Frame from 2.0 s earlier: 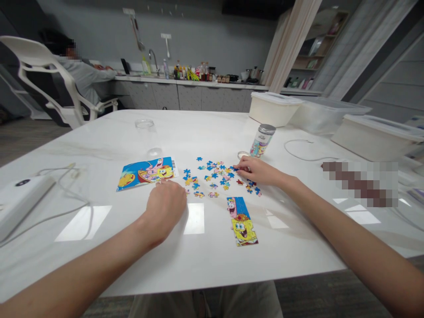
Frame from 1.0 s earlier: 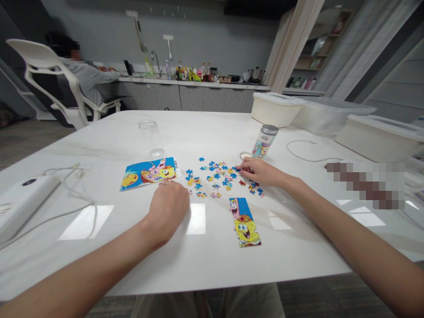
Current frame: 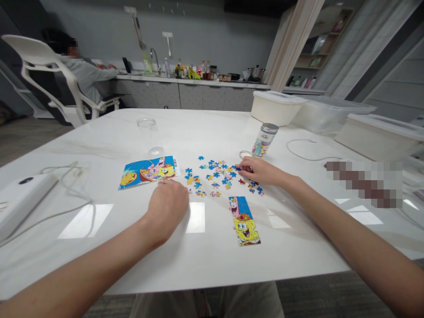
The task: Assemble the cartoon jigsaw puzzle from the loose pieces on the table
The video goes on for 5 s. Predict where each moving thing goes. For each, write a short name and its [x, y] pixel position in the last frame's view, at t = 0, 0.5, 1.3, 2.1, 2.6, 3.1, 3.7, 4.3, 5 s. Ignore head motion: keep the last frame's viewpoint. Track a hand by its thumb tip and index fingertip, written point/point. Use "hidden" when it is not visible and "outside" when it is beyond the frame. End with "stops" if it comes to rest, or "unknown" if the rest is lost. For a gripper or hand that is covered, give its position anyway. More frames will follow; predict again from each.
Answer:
right hand: [239, 172]/[236, 172] [239, 172]/[237, 171] [240, 172]/[235, 170] [254, 163]/[251, 166] [254, 167]/[247, 171] [250, 168]/[245, 169] [244, 183]/[243, 182] [248, 182]/[247, 180] [248, 183]/[245, 181]

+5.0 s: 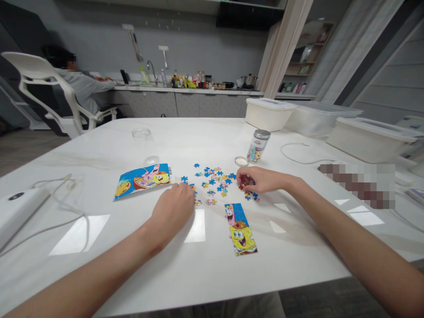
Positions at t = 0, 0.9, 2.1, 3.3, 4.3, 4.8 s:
left hand: [181, 197]/[185, 201] [183, 197]/[185, 200] [182, 194]/[181, 199] [177, 196]/[181, 200] [178, 187]/[178, 192] [160, 187]/[169, 191]
right hand: [244, 189]/[241, 187] [243, 190]/[240, 188] [243, 181]/[241, 182] [243, 182]/[241, 183] [255, 195]/[255, 192] [233, 186]/[223, 173]

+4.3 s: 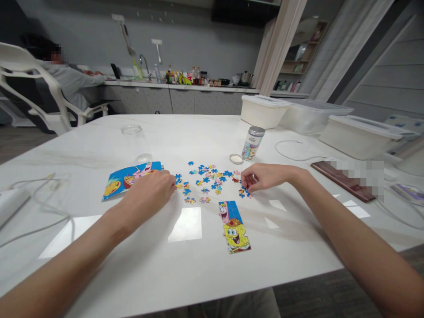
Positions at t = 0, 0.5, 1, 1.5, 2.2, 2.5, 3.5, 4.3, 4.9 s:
left hand: [171, 186]/[171, 191] [151, 186]/[162, 190] [160, 187]/[166, 188] [166, 189]/[173, 186] [200, 185]/[204, 179] [194, 182]/[199, 180] [201, 192]/[205, 190] [205, 194]/[208, 188] [203, 188]/[209, 187]
right hand: [249, 192]/[249, 190] [227, 184]/[217, 171] [232, 179]/[222, 175] [236, 173]/[232, 173] [225, 184]/[215, 176] [228, 178]/[219, 177] [237, 165]/[231, 166] stops

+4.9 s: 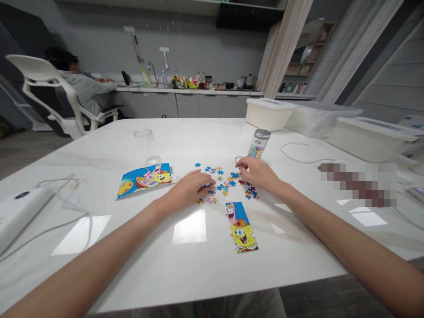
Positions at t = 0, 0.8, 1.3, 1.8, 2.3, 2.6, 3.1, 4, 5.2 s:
blue and pink puzzle piece: [212, 192] [212, 192] [209, 188] [216, 177] [221, 186] [221, 187] [223, 194] hidden hidden
left hand: [210, 188]/[216, 187] [210, 187]/[215, 187] [210, 193]/[217, 189] [215, 178]/[207, 176] [223, 192]/[214, 188] [222, 191]/[213, 187] [223, 199]/[223, 197] [229, 242]/[236, 248] [226, 259]/[228, 263]
right hand: [242, 168]/[236, 168] [242, 168]/[236, 169] [242, 168]/[236, 169] [217, 186]/[219, 182] [219, 181]/[219, 183] [222, 182]/[220, 184] [223, 186]/[227, 193] [232, 212]/[234, 220] [231, 215]/[235, 221]

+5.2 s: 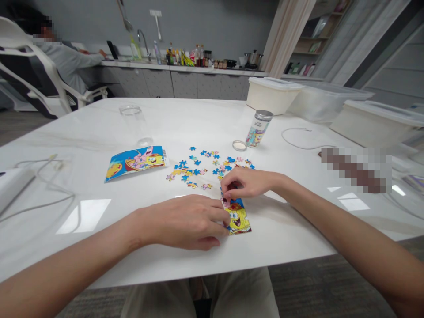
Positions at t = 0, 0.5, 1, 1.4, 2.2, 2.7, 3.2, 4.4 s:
left hand: [218, 241]/[220, 244] [219, 242]/[223, 239] [220, 236]/[224, 230] [214, 233]/[217, 221] [220, 238]/[217, 221] [219, 231]/[217, 223] [217, 230]/[217, 223] [202, 188]/[199, 184]
right hand: [226, 199]/[229, 205] [226, 199]/[230, 204] [227, 199]/[230, 204] [226, 183]/[231, 188] [227, 181]/[231, 187] [228, 182]/[233, 187] [228, 182]/[234, 186] [248, 149]/[239, 157]

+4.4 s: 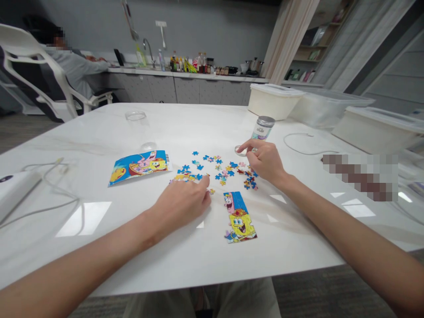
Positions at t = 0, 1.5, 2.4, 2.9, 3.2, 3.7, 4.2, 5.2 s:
pink and yellow puzzle piece: hidden [175, 184] [177, 190] [180, 193] [179, 193] [179, 193] [179, 193] hidden
yellow patterned puzzle piece: hidden hidden hidden hidden hidden [219, 160] [221, 161] [222, 194]
left hand: [204, 193]/[202, 189] [173, 187]/[172, 187] [175, 191]/[173, 194] [178, 193]/[177, 193] [183, 186]/[182, 182] [186, 174]/[184, 173] [187, 175]/[184, 175] [193, 183]/[192, 181]
right hand: [250, 154]/[241, 162] [244, 154]/[246, 168] [253, 146]/[251, 164] [251, 146]/[250, 165] [251, 148]/[249, 165] [226, 164]/[218, 160] [223, 161]/[219, 158] [226, 194]/[216, 193]

